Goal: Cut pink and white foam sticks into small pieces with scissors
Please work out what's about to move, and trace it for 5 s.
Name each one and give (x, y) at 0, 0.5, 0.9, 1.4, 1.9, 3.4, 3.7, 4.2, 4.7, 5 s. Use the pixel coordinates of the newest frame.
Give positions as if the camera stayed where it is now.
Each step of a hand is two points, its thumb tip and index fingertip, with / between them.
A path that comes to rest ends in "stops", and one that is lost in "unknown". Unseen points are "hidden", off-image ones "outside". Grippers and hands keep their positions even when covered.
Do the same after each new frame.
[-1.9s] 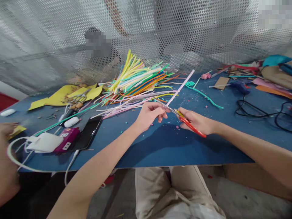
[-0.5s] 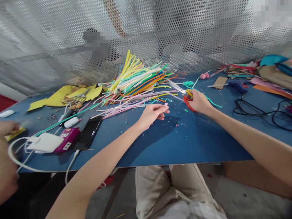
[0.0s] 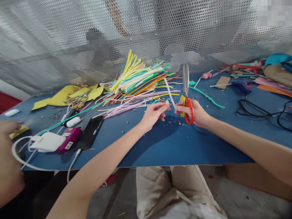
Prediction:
scissors with red and yellow handles: (186, 97) (184, 98) (181, 100) (185, 97) (192, 95) stops
long pale pink fuzzy stick: (170, 93) (175, 92) (167, 92) (176, 101) (182, 99) stops
small pale pink stick piece: (167, 103) (171, 106) (166, 101) (172, 109) (172, 109) (172, 112) stops
left hand: (170, 105)/(172, 105) (172, 109)/(174, 108) (167, 104)/(170, 104) (174, 111)/(175, 113) (174, 111)/(175, 114) (172, 109)/(177, 113) (177, 114)/(179, 115) (177, 114)/(179, 117) (174, 108)/(178, 114) (175, 109)/(178, 114)

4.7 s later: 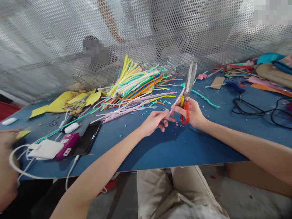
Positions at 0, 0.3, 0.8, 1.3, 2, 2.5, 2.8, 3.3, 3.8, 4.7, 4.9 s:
scissors with red and yellow handles: (186, 97) (186, 97) (184, 98) (180, 102) (181, 102) (180, 101) (179, 103) (182, 100) (178, 102) (177, 104) (176, 105)
left hand: (170, 110)/(174, 116) (171, 111)/(174, 115) (171, 112)/(168, 113) (173, 114)/(166, 115) (166, 108)/(166, 108) (171, 111)/(171, 113) (171, 112)/(172, 115) (172, 113)/(172, 118) (174, 116)/(173, 118) (175, 117)/(175, 122) (174, 117)/(173, 123)
right hand: (173, 109)/(178, 106) (173, 109)/(178, 106) (171, 111)/(177, 107) (171, 116)/(175, 110) (171, 113)/(177, 107) (171, 112)/(176, 107) (170, 113)/(176, 108) (171, 111)/(177, 107) (170, 115)/(176, 109) (170, 116)/(175, 111) (169, 116)/(174, 111)

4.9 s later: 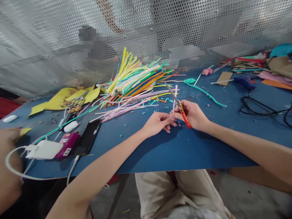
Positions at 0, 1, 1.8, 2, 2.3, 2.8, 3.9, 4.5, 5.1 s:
scissors with red and yellow handles: (179, 105) (180, 104) (181, 104) (184, 101) (185, 100) stops
small pale pink stick piece: hidden hidden (174, 116) (174, 116) (173, 116) (173, 117) hidden (173, 117) (169, 112)
left hand: (177, 118)/(175, 124) (178, 124)/(178, 114) (178, 120)/(177, 122) (177, 118)/(176, 120) (178, 119)/(176, 121) (178, 119)/(177, 121) (176, 118)/(176, 118) (177, 119)/(176, 120) (175, 114)/(173, 118)
right hand: (172, 117)/(177, 112) (172, 117)/(179, 112) (173, 118)/(178, 112) (174, 114)/(179, 109) (174, 114)/(179, 109) (174, 114)/(179, 109) (173, 114)/(178, 109) (172, 115)/(177, 109) (175, 111)/(181, 106)

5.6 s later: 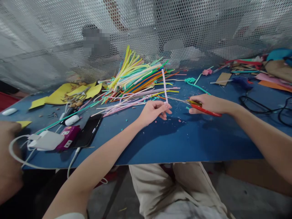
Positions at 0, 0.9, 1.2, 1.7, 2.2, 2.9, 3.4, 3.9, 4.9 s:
scissors with red and yellow handles: (188, 102) (186, 110) (186, 111) (184, 111) (181, 111) (183, 97) (184, 97) (184, 96) (173, 102)
long pale pink fuzzy stick: (165, 85) (177, 91) (176, 92) (171, 92) (170, 93) (159, 97) stops
small pale pink stick piece: (167, 104) hidden hidden hidden hidden (172, 110) (173, 111) (175, 112) (178, 105)
left hand: (171, 106)/(171, 110) (177, 112)/(174, 117) (177, 114)/(174, 118) (175, 112)/(172, 116) (173, 111)/(171, 115) (177, 113)/(174, 118) (178, 115)/(174, 119) (179, 119)/(173, 122) (184, 119)/(181, 123)
right hand: (189, 114)/(196, 109) (187, 123)/(191, 118) (187, 123)/(190, 118) (187, 120)/(192, 117) (182, 118)/(188, 119) (175, 110)/(177, 109) (175, 112)/(178, 108) (176, 110)/(180, 107) (178, 106)/(179, 103)

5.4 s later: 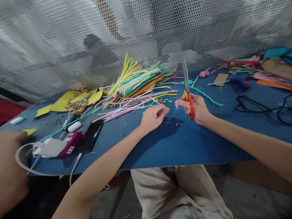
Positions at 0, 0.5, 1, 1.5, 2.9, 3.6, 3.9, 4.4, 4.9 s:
scissors with red and yellow handles: (188, 93) (194, 88) (184, 97) (180, 102) (182, 97) (181, 98) (181, 98) (184, 96) (185, 96)
small pale pink stick piece: (177, 105) (181, 102) (174, 107) (172, 110) hidden hidden hidden hidden (172, 110)
left hand: (169, 110)/(167, 115) (167, 110)/(164, 114) (182, 116)/(183, 122) (183, 118)/(178, 123) (175, 120)/(174, 108) (173, 117)/(173, 109) (173, 116)/(173, 109) (177, 118)/(171, 105) (176, 114)/(178, 117)
right hand: (177, 103)/(183, 101) (182, 99)/(190, 98) (176, 106)/(181, 104) (173, 111)/(179, 107) (173, 112)/(178, 107) (172, 114)/(176, 109) (172, 114)/(177, 108) (173, 111)/(179, 107) (174, 110)/(179, 106)

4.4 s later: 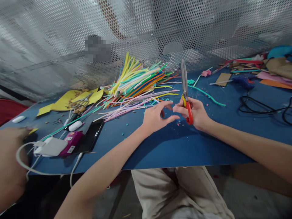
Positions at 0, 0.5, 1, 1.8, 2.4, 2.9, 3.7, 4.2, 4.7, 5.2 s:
scissors with red and yellow handles: (186, 96) (187, 96) (186, 96) (179, 101) (194, 91) (180, 112) (180, 99) (188, 92) (184, 91) (184, 90)
small pale pink stick piece: hidden (174, 110) (172, 109) (173, 113) (161, 109) (166, 114) stops
small pale pink stick piece: hidden hidden hidden (184, 121) (184, 121) (181, 118) (177, 113) (179, 109) hidden hidden
left hand: (179, 119)/(173, 105) (178, 114)/(180, 118) (175, 112)/(176, 116) (175, 115)/(173, 120) (160, 110)/(160, 110) (163, 114)/(164, 114) (161, 109)/(164, 108) (162, 108)/(162, 107) (153, 107)/(151, 105) (154, 104)/(153, 104)
right hand: (175, 111)/(181, 107) (175, 110)/(181, 106) (176, 108)/(180, 105) (173, 113)/(179, 110) (184, 100)/(192, 106) (185, 121)/(195, 117) (178, 116)/(181, 112) (179, 104)/(182, 103) (176, 108)/(179, 107) (176, 109)/(179, 107)

